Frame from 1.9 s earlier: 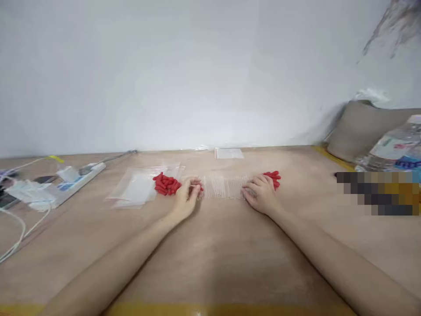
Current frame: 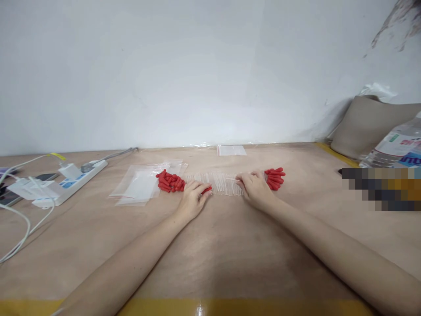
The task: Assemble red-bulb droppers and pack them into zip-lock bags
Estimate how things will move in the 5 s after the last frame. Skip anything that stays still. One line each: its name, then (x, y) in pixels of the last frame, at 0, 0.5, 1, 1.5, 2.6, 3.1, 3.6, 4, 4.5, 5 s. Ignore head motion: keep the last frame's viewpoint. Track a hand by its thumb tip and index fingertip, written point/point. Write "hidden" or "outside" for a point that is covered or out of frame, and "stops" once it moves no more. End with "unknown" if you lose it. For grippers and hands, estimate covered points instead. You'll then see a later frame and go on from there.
red rubber bulb: (207, 190) (212, 191) (214, 190) (216, 192) (217, 199) (213, 195) stops
clear glass dropper tube: (232, 180) (229, 187) (229, 190) (228, 193) (229, 199) stops
left hand: (211, 191)/(212, 186) (216, 192)/(217, 190) (217, 193)/(218, 189) (218, 195)/(220, 192) (218, 200)/(220, 198) (218, 198)/(218, 192) (218, 199)/(219, 196) (220, 200)/(220, 198) (220, 199)/(220, 194) (220, 202)/(218, 199)
right hand: (239, 182)/(236, 181) (234, 190)/(229, 188) (233, 192)/(228, 191) (233, 194)/(227, 192) (231, 198)/(229, 205) (232, 195)/(226, 191) (232, 196)/(230, 198) (230, 195)/(234, 204) stops

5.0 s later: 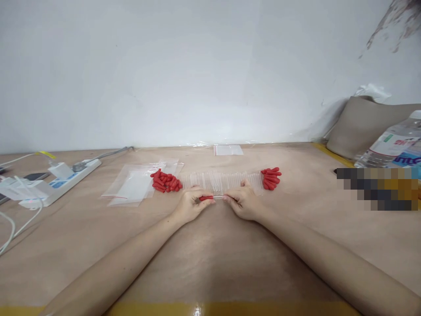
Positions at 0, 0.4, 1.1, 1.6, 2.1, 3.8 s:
red rubber bulb: (207, 197) (208, 198) (250, 169) stops
clear glass dropper tube: (222, 197) (224, 198) (254, 181) stops
red rubber bulb: hidden hidden hidden hidden (273, 170) (240, 180)
left hand: (215, 202)/(214, 199) (215, 203)/(216, 197) (202, 190)/(202, 184) (201, 189)/(201, 188) (202, 191)/(202, 190) (214, 173)/(211, 174)
right hand: (225, 196)/(228, 203) (225, 196)/(227, 202) (256, 177)/(254, 174) (259, 173)/(260, 171) (271, 168)/(268, 168) (243, 183)/(238, 181)

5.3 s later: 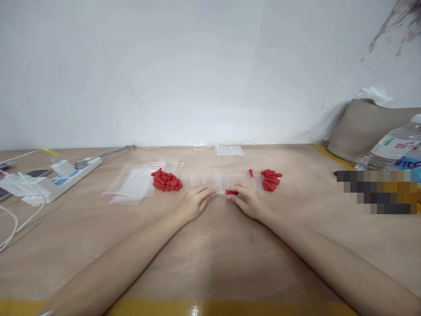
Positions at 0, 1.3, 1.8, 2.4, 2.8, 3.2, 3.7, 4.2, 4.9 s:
red rubber bulb: (231, 192) (228, 199) (229, 190) (249, 162) (247, 173) stops
clear glass dropper tube: (216, 193) (214, 198) (215, 193) (245, 171) (250, 185) stops
red rubber bulb: hidden hidden hidden hidden hidden (278, 173) (274, 166) (245, 171) (226, 185)
left hand: (211, 196)/(217, 193) (215, 201)/(220, 197) (215, 197)/(219, 190) (211, 192)/(213, 184) (210, 193)/(211, 189) (209, 191)/(208, 190) (221, 179)/(212, 178) (218, 179)/(210, 177) (206, 189)/(208, 187)
right hand: (229, 196)/(226, 194) (225, 201)/(224, 203) (224, 193)/(223, 188) (246, 166)/(249, 168) (250, 167)/(253, 163) (275, 171)/(278, 172) (276, 167)/(278, 164) (247, 171)/(247, 170) (229, 187)/(222, 185)

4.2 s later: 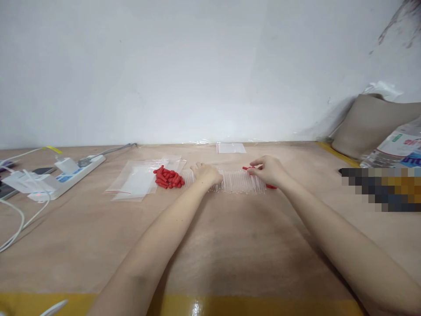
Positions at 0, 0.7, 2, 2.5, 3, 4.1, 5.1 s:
red rubber bulb: (248, 168) (229, 182) (230, 187) (232, 190) (231, 192) (228, 195) (231, 183)
clear glass dropper tube: (218, 179) (214, 184) (216, 188) (217, 190) (216, 192) (215, 195) (218, 189)
left hand: (221, 177)/(212, 174) (208, 186)/(210, 184) (206, 189)/(216, 186) (208, 191)/(217, 189) (208, 191)/(217, 190) (214, 195)/(216, 195) (216, 193)/(218, 188)
right hand: (249, 168)/(250, 167) (231, 184)/(224, 182) (228, 189)/(224, 190) (227, 193)/(227, 192) (224, 194)/(226, 195) (225, 196)/(225, 196) (230, 184)/(227, 180)

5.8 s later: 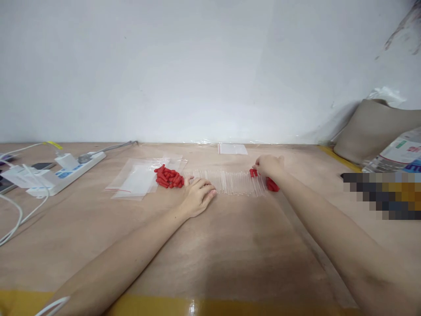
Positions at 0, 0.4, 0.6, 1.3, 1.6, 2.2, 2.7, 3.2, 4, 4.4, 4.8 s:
red rubber bulb: hidden hidden (278, 171) (278, 170) (276, 169) (238, 180) (232, 188) (230, 190) (231, 195) (231, 194) (231, 197)
clear glass dropper tube: hidden hidden hidden (222, 180) (221, 177) (212, 182) (215, 189) (216, 191) (218, 195) stops
left hand: (214, 191)/(216, 191) (214, 191)/(214, 189) (210, 187)/(208, 187) (225, 174)/(218, 176) (222, 173)/(218, 175) (208, 186)/(210, 186) (210, 191)/(213, 191) (212, 192)/(214, 192) (211, 195)/(219, 197) (213, 194)/(217, 194) (213, 195)/(215, 193)
right hand: (255, 167)/(257, 170) (269, 161)/(269, 161) (276, 167)/(277, 168) (275, 171)/(274, 172) (276, 170)/(276, 170) (239, 183)/(233, 178) (232, 192)/(225, 186) (231, 194)/(223, 190) (228, 198)/(227, 200) stops

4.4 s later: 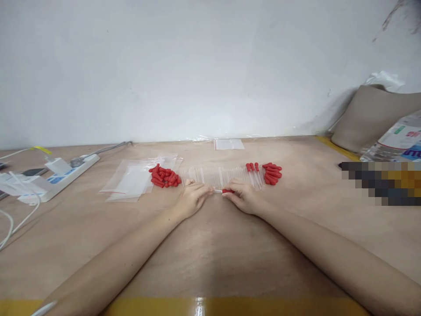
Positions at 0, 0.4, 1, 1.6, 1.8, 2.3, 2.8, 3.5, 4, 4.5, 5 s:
red rubber bulb: (227, 190) (228, 194) (227, 195) (228, 189) (228, 190) (227, 193) (255, 152) (251, 164) stops
clear glass dropper tube: (214, 190) (214, 192) (213, 194) (214, 192) (214, 193) (214, 194) (243, 162) (255, 177) stops
red rubber bulb: hidden hidden hidden hidden hidden hidden hidden hidden (276, 168) (278, 165) (241, 165)
left hand: (209, 192)/(213, 192) (210, 193)/(212, 191) (211, 195)/(214, 194) (210, 194)/(214, 191) (210, 194)/(213, 193) (210, 196)/(213, 194) (206, 189)/(207, 176) (206, 188)/(208, 185) (204, 183)/(199, 185) (224, 174)/(215, 178) (212, 175)/(211, 176)
right hand: (224, 194)/(222, 196) (223, 197)/(224, 196) (221, 197)/(221, 198) (226, 194)/(224, 191) (227, 195)/(224, 193) (228, 197)/(224, 194) (252, 146)/(252, 147) (252, 156)/(258, 158) (271, 167)/(274, 166) (275, 163)/(278, 164) (240, 166)/(238, 159)

